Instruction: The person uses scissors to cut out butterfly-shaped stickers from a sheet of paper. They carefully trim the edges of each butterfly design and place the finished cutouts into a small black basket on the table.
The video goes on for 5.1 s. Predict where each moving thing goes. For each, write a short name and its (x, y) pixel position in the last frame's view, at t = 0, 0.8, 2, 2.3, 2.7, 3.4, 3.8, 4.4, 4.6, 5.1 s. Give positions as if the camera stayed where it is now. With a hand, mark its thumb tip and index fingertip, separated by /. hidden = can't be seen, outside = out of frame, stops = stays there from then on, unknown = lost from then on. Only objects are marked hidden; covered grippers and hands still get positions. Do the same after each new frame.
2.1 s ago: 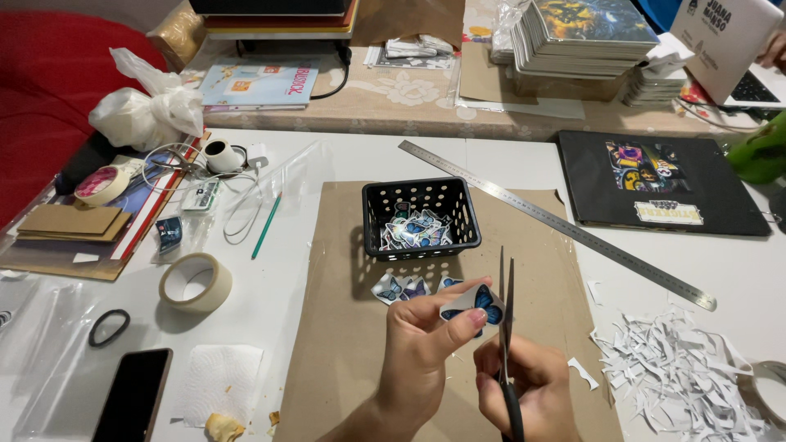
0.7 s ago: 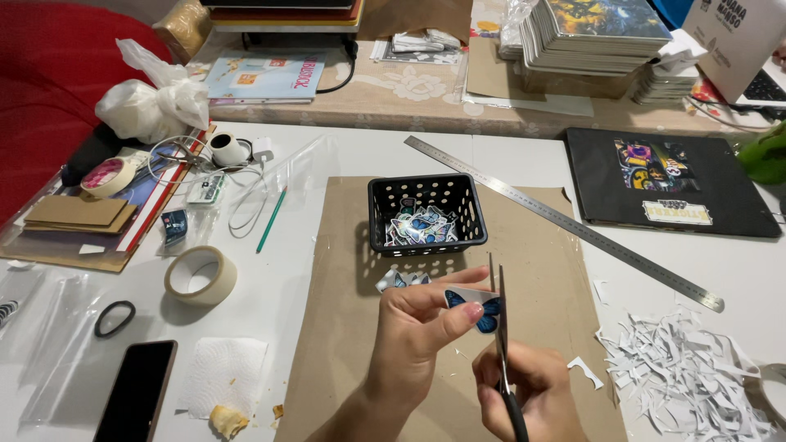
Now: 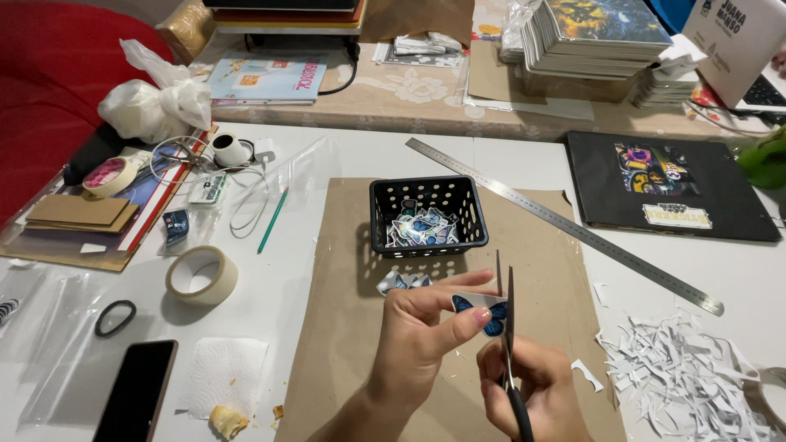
black-handled scissors: (508, 361) (514, 361) (526, 356) (542, 350) (503, 351) (506, 348) (508, 350) (505, 355) (500, 359) (492, 360)
bright blue butterfly sticker: (483, 312) (488, 314) (485, 310) (485, 303) (475, 291) stops
left hand: (488, 313)/(493, 304) (497, 320)/(500, 301) (494, 318)/(496, 305) (496, 317)/(498, 300) (489, 302)/(486, 315) (491, 308)/(490, 311) (493, 308)/(489, 310) (484, 302)/(479, 312) (480, 298)/(482, 304) (471, 295)/(472, 297)
right hand: (490, 383)/(499, 386) (491, 381)/(502, 383) (494, 369)/(505, 378) (500, 360)/(518, 366) (473, 361)/(489, 372) (477, 361)/(488, 365) (477, 362)/(491, 368) (480, 372)/(494, 379) (479, 377)/(490, 382) (476, 385)/(483, 387)

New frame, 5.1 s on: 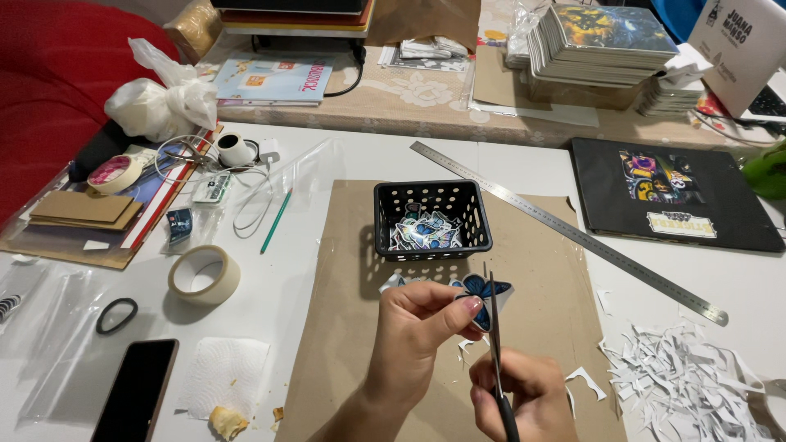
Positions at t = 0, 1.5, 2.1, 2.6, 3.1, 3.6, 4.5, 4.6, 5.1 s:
bright blue butterfly sticker: (483, 300) (484, 326) (487, 329) (492, 330) (493, 329) (485, 342) (492, 343) (495, 343) (499, 342)
left hand: (477, 301)/(478, 304) (474, 320)/(478, 319) (477, 326)/(478, 322) (483, 329)/(482, 327) (483, 330)/(487, 326) (483, 321)/(485, 324) (489, 326)/(490, 323) (489, 328)/(491, 324) (495, 331)/(496, 329)

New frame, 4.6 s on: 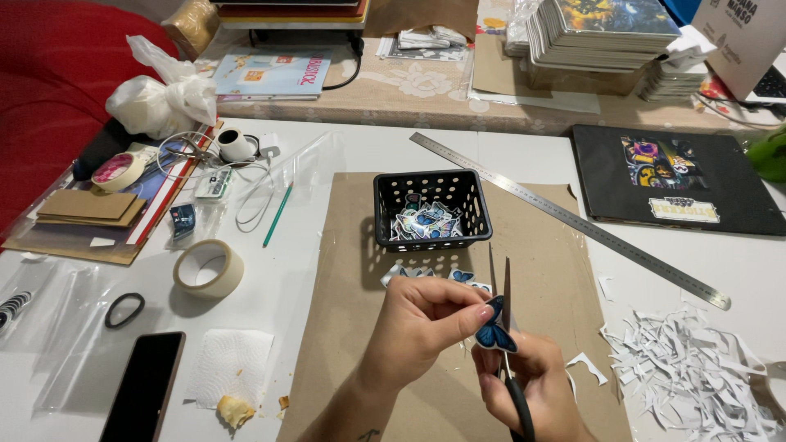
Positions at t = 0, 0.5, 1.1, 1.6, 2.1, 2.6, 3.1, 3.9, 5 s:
black-handled scissors: (506, 356) (506, 354) (504, 350) (503, 352) (502, 353) (501, 352) (549, 352) (470, 406) (534, 306)
bright blue butterfly sticker: (494, 327) (497, 325) (498, 323) (492, 324) (483, 321) (475, 318) (479, 318) (430, 206) hidden
left hand: (488, 311)/(489, 308) (493, 314)/(495, 313) (489, 311)/(490, 307) (486, 310)/(487, 304) (480, 305)/(482, 300) (476, 299)/(479, 298) (476, 299)/(481, 298) (432, 204)/(432, 202) unknown
right hand: (482, 374)/(485, 373) (482, 369)/(496, 377) (478, 367)/(491, 372) (481, 366)/(484, 368) (483, 370)/(492, 375) (481, 371)/(492, 377) (512, 373)/(535, 392) (469, 423)/(442, 423) (523, 299)/(519, 292)

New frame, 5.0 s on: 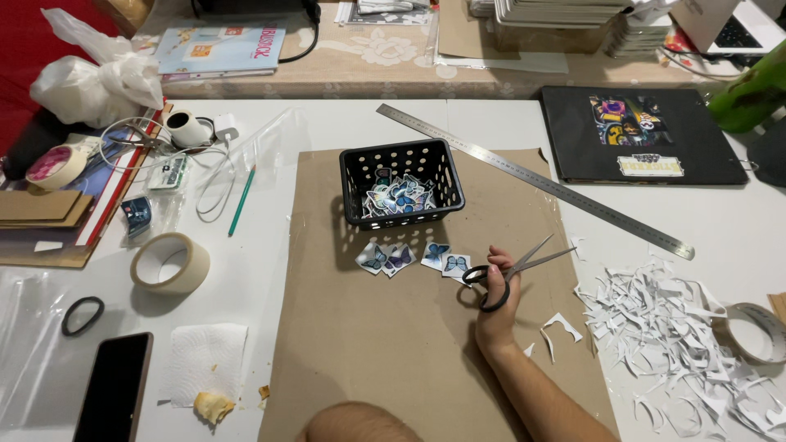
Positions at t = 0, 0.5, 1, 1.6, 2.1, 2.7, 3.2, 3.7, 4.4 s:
black-handled scissors: (507, 275) (503, 278) (503, 272) (509, 264) (528, 254) (517, 279) (480, 322) (482, 315) (489, 311)
gray-blue butterfly sticker: (456, 264) (456, 264) (456, 264) (454, 252) (473, 253) (476, 271) (446, 275) (451, 278) (457, 280)
right hand: (495, 270)/(492, 263) (493, 271)/(487, 267) (484, 269)/(484, 260) (487, 264)/(504, 254) (489, 264)/(515, 255) (472, 295)/(496, 283) (447, 341)/(460, 345) (447, 330)/(466, 338) (453, 326)/(471, 333)

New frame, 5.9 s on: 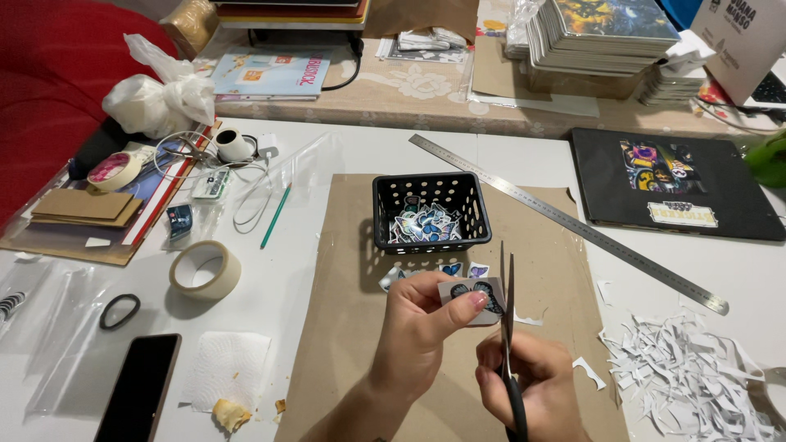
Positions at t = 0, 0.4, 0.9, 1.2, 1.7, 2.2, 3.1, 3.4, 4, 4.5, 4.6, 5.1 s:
gray-blue butterfly sticker: (472, 301) (462, 297) (468, 308) (468, 307) (479, 314) (485, 316) (467, 301) (463, 295) (476, 288) (485, 299) stops
left hand: (484, 298)/(475, 306) (478, 294)/(465, 312) (486, 304)/(441, 333) (486, 305)/(449, 334) (498, 312)/(480, 336) (505, 317)/(495, 338) (482, 298)/(470, 315) (476, 294)/(474, 304) (489, 303)/(470, 320) (498, 313)/(501, 310) (496, 313)/(499, 310) (486, 302)/(494, 296)

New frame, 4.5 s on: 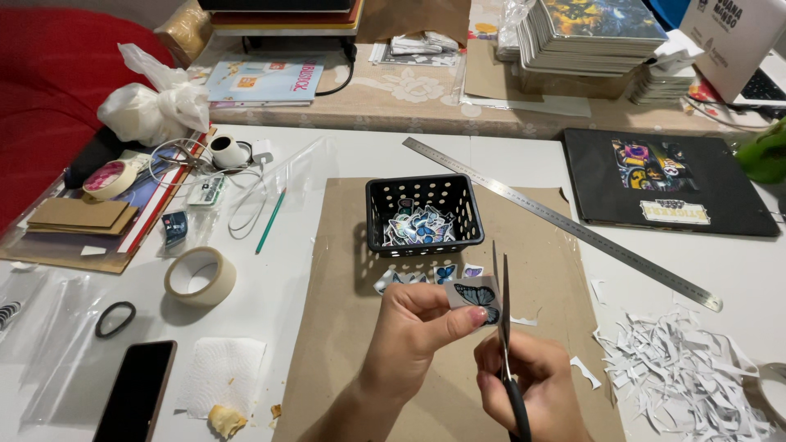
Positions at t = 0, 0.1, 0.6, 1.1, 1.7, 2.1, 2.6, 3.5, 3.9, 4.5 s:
gray-blue butterfly sticker: (474, 300) (474, 300) (474, 299) (473, 306) (478, 312) (481, 311) (482, 316) (477, 312) (472, 307) (466, 300)
left hand: (487, 314)/(490, 311) (485, 314)/(488, 310) (474, 303)/(482, 297) (472, 308)/(473, 305) (478, 317)/(479, 311) (484, 321)/(485, 315) (494, 330)/(490, 329) (485, 325)/(479, 327) (477, 317)/(476, 311) (466, 306)/(466, 307)

